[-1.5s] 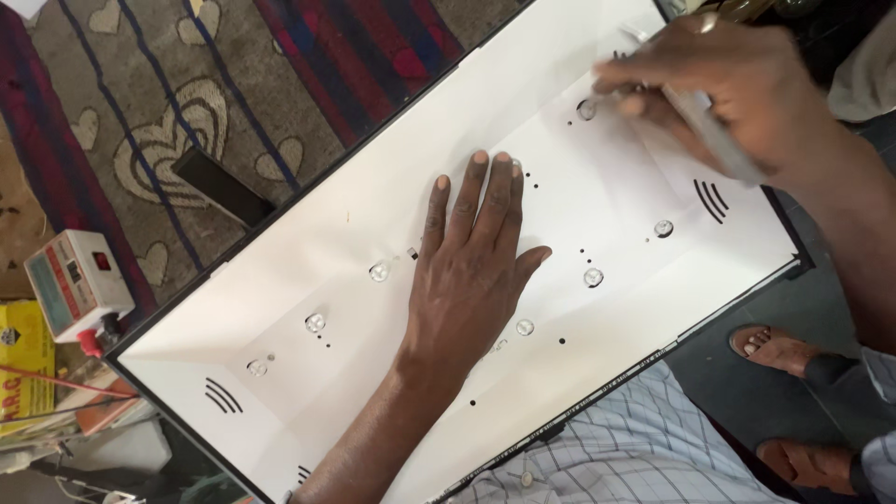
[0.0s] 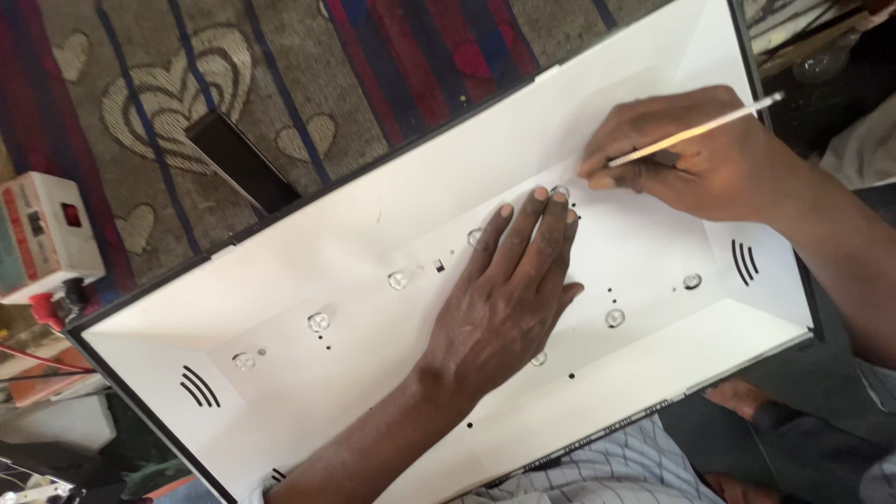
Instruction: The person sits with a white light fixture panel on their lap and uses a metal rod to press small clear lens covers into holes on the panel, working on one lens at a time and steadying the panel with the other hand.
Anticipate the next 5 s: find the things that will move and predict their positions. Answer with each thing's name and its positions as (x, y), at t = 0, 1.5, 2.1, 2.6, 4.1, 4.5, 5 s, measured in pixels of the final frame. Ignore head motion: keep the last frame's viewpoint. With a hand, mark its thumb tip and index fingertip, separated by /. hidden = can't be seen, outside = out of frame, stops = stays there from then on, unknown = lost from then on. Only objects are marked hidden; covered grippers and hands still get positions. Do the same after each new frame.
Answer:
metal tweezers: (682, 136) (667, 142) (676, 140) (674, 139) (681, 143) (678, 146) (683, 158)

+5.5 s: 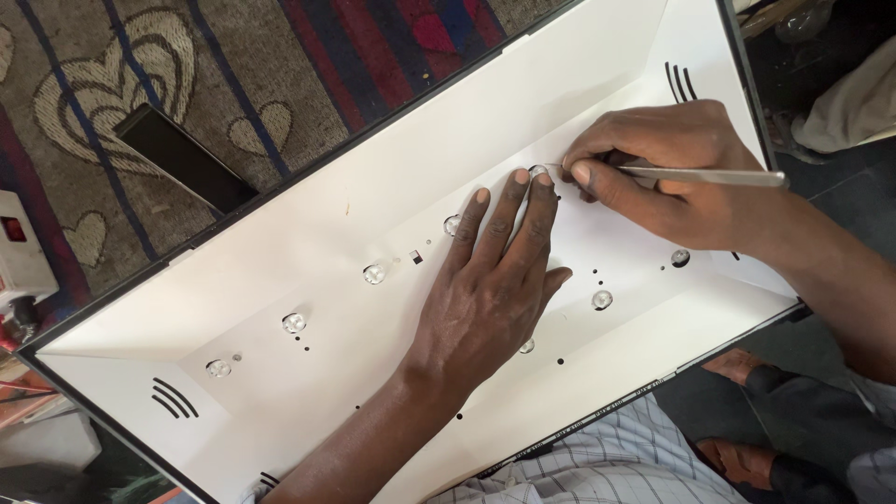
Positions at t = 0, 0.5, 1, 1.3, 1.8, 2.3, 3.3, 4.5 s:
metal tweezers: (669, 174) (665, 149) (667, 169) (662, 177) (656, 192) (640, 210) (631, 216) (604, 255)
left hand: (568, 274)/(546, 202) (569, 274)/(545, 199) (569, 274)/(544, 199) (566, 274)/(544, 198) (556, 272)/(541, 201) (500, 225)/(517, 194) (516, 244)/(507, 205) (514, 237)/(516, 193)
right hand: (580, 175)/(571, 165) (572, 168)/(570, 161) (575, 172)/(570, 166) (573, 174)/(569, 168) (578, 169)/(574, 173) (570, 178)/(564, 180) (556, 185)/(557, 179) (561, 196)/(554, 195)

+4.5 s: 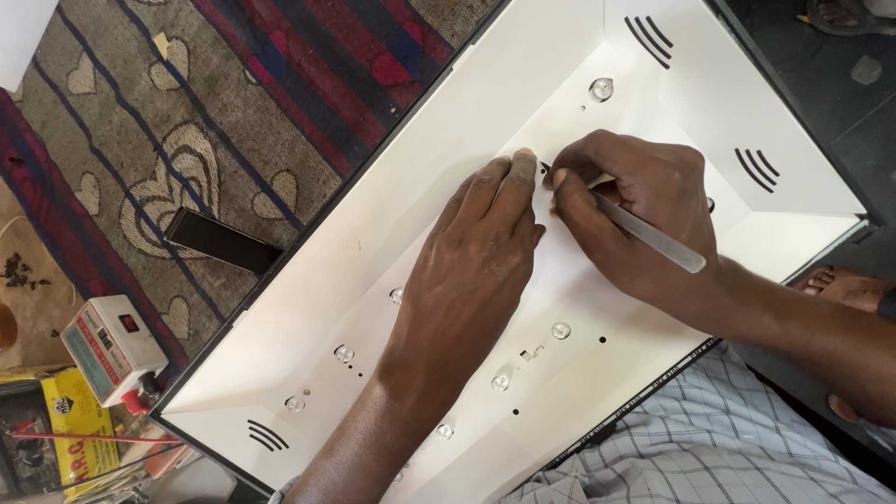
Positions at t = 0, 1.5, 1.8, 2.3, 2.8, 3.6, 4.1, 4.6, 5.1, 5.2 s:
metal tweezers: (626, 220) (635, 219) (632, 222) (631, 229) (616, 240) (596, 194) (588, 210) (628, 163) (673, 109) (656, 88)
left hand: (529, 224)/(522, 180) (525, 224)/(520, 187) (519, 226)/(517, 184) (522, 222)/(519, 181) (532, 225)/(522, 182) (525, 232)/(516, 183) (517, 235)/(515, 172) (516, 230)/(525, 170) (536, 249)/(531, 205) (537, 250)/(532, 206)
right hand: (566, 173)/(560, 173) (565, 172)/(562, 173) (566, 176)/(561, 169) (566, 179)/(559, 176) (559, 199)/(550, 193) (558, 168)/(552, 142) (562, 169)/(549, 142) (716, 53)/(722, 8) (582, 147)/(560, 124) (579, 143)/(556, 131)

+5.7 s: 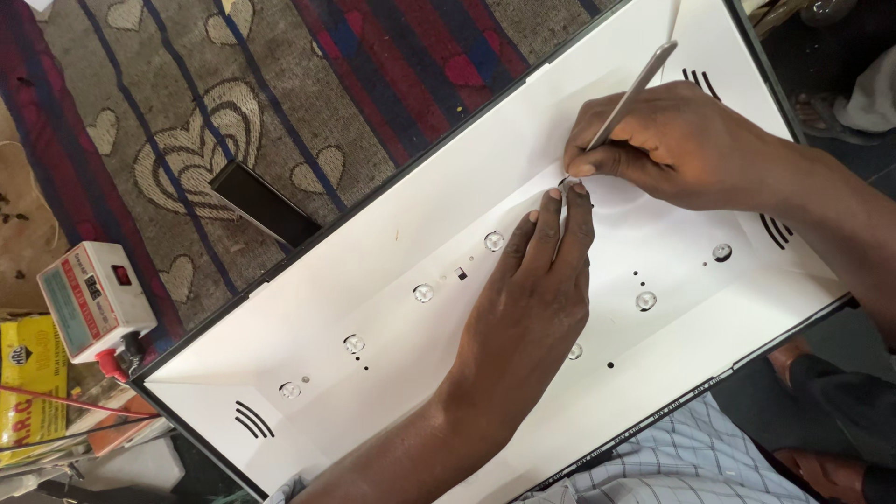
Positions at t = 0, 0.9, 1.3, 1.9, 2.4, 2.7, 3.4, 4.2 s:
metal tweezers: (620, 109) (629, 110) (631, 113) (619, 132) (627, 121) (639, 105) (645, 107) (660, 114)

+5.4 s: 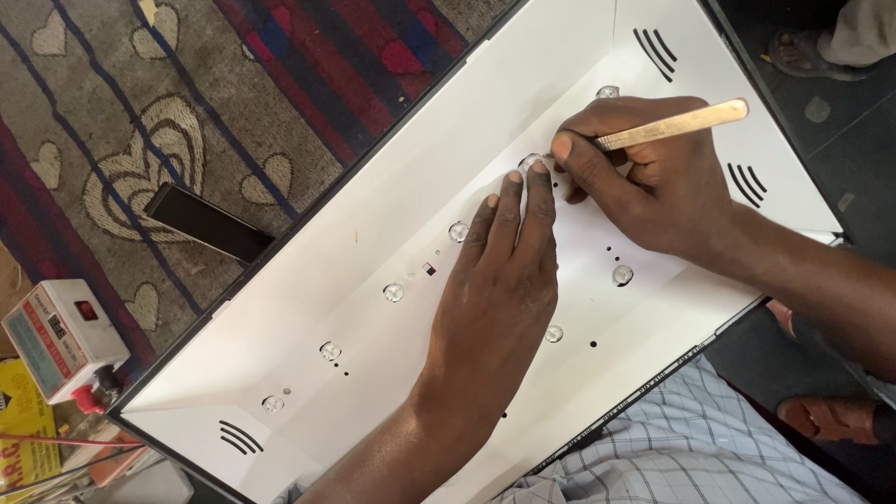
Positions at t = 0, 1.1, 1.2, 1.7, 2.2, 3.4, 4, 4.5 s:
metal tweezers: (645, 133) (640, 177) (640, 178) (630, 207) (630, 209) (652, 215) (584, 196) (748, 126)
left hand: (523, 258)/(520, 211) (538, 268)/(518, 217) (539, 271)/(517, 224) (541, 268)/(518, 209) (544, 269)/(519, 204) (544, 267)/(523, 201) (533, 263)/(510, 210) (519, 266)/(514, 222)
right hand: (558, 146)/(554, 152) (556, 158)/(554, 169) (556, 159)/(553, 171) (570, 170)/(546, 178) (574, 173)/(550, 179) (581, 168)/(561, 165) (547, 172)/(543, 151) (613, 119)/(625, 96)

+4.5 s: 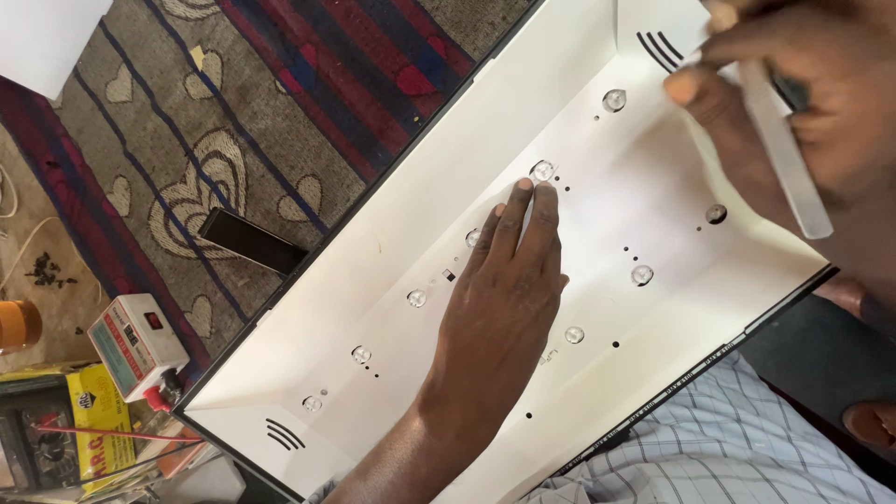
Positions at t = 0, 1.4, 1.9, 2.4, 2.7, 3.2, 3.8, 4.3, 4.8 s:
metal tweezers: (769, 119) outside (806, 78) (766, 79) (748, 51) (712, 11) (709, 19) (703, 17) (701, 17)
left hand: (540, 269)/(534, 226) (632, 316)/(632, 221) (629, 276)/(616, 172) (643, 251)/(630, 147) (648, 249)/(629, 147) (659, 240)/(627, 148) (666, 239)/(634, 142) stops
right hand: (628, 120)/(638, 97) (829, 30)/(845, 4) (719, 61)/(724, 22) (662, 114)/(644, 81) (642, 114)/(637, 85) (640, 87)/(636, 67) (639, 94)/(634, 76) stops

